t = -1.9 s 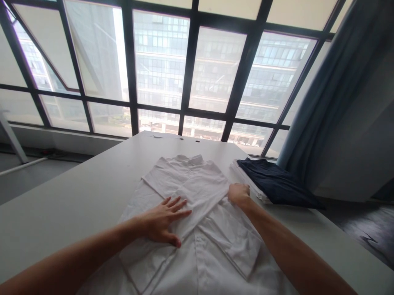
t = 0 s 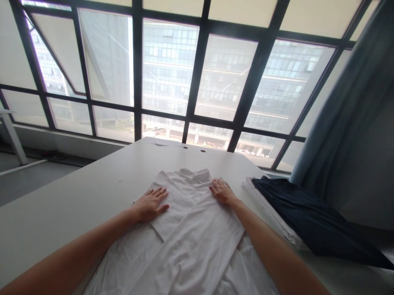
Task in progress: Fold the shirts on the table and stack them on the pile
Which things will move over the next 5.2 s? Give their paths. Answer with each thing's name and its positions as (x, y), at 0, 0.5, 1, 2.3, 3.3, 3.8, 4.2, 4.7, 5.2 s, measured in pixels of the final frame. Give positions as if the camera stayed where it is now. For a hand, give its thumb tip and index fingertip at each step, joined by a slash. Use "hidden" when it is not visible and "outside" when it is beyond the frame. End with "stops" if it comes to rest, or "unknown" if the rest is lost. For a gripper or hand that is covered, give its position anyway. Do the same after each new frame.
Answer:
white long-sleeved shirt: (188, 234) (188, 234) (188, 234) (188, 234) (188, 234) (188, 234) (195, 232) (214, 241) (215, 237)
left hand: (169, 205)/(169, 193) (171, 205)/(170, 194) (170, 181)/(168, 176) (191, 284)/(201, 240) (186, 219)/(191, 202) (145, 204)/(140, 198) (136, 231)/(121, 231) (179, 232)/(178, 228) (201, 259)/(183, 274)
right hand: (212, 186)/(214, 180) (218, 184)/(220, 179) (216, 190)/(219, 183) (206, 204)/(206, 192) (225, 229)/(225, 214) (237, 237)/(235, 222) (240, 243)/(236, 227) (241, 245)/(237, 228) (267, 241)/(272, 243)

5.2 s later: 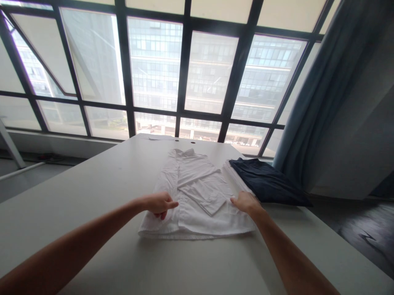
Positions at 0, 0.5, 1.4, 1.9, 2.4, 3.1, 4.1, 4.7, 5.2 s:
white long-sleeved shirt: (192, 195) (191, 196) (171, 208) stops
left hand: (180, 204)/(169, 215) (170, 213)/(176, 198) (171, 217)/(177, 200) (177, 219)/(179, 213) (178, 242)/(195, 219) (192, 239)/(200, 216) (164, 164)/(162, 159) (170, 201)/(176, 189) (163, 216)/(175, 217)
right hand: (231, 198)/(236, 200) (233, 196)/(230, 194) (193, 199)/(193, 192) (180, 221)/(179, 213) (199, 175)/(199, 170) (191, 174)/(195, 170) (161, 243)/(150, 215) (180, 192)/(178, 188) (224, 192)/(218, 188)

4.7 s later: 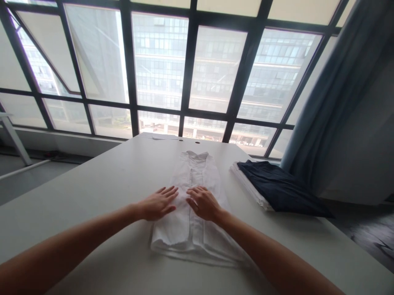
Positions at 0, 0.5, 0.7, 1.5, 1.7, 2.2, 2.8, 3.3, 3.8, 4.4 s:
white long-sleeved shirt: (197, 205) (197, 205) (197, 205) (202, 192) (200, 190) (196, 207) (197, 214) (192, 214) stops
left hand: (177, 209)/(182, 195) (169, 227)/(183, 228) (164, 212)/(177, 207) (154, 180)/(163, 193) (174, 164)/(169, 179) (172, 184)/(163, 197) (173, 234)/(145, 243) (203, 238)/(206, 216) (181, 218)/(179, 199) (182, 190)/(175, 179)
right hand: (187, 198)/(185, 194) (234, 198)/(227, 193) (234, 203)/(224, 195) (247, 202)/(239, 215) (227, 180)/(227, 197) (220, 191)/(224, 196) (234, 226)/(231, 214) (194, 225)/(195, 205) (206, 216)/(209, 201) (192, 187)/(197, 178)

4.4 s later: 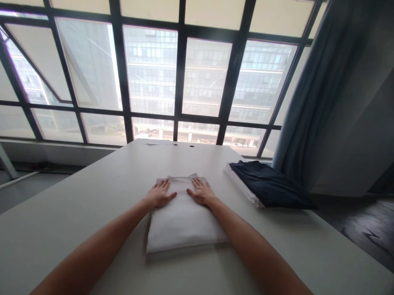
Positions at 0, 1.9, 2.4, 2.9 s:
white long-sleeved shirt: (185, 215) (194, 217) (253, 157) (269, 178)
left hand: (177, 193)/(170, 183) (153, 199)/(151, 189) (155, 201)/(154, 193) (155, 201)/(154, 193)
right hand: (187, 189)/(192, 180) (209, 183)/(213, 185) (262, 123)/(265, 127) (250, 174)/(254, 175)

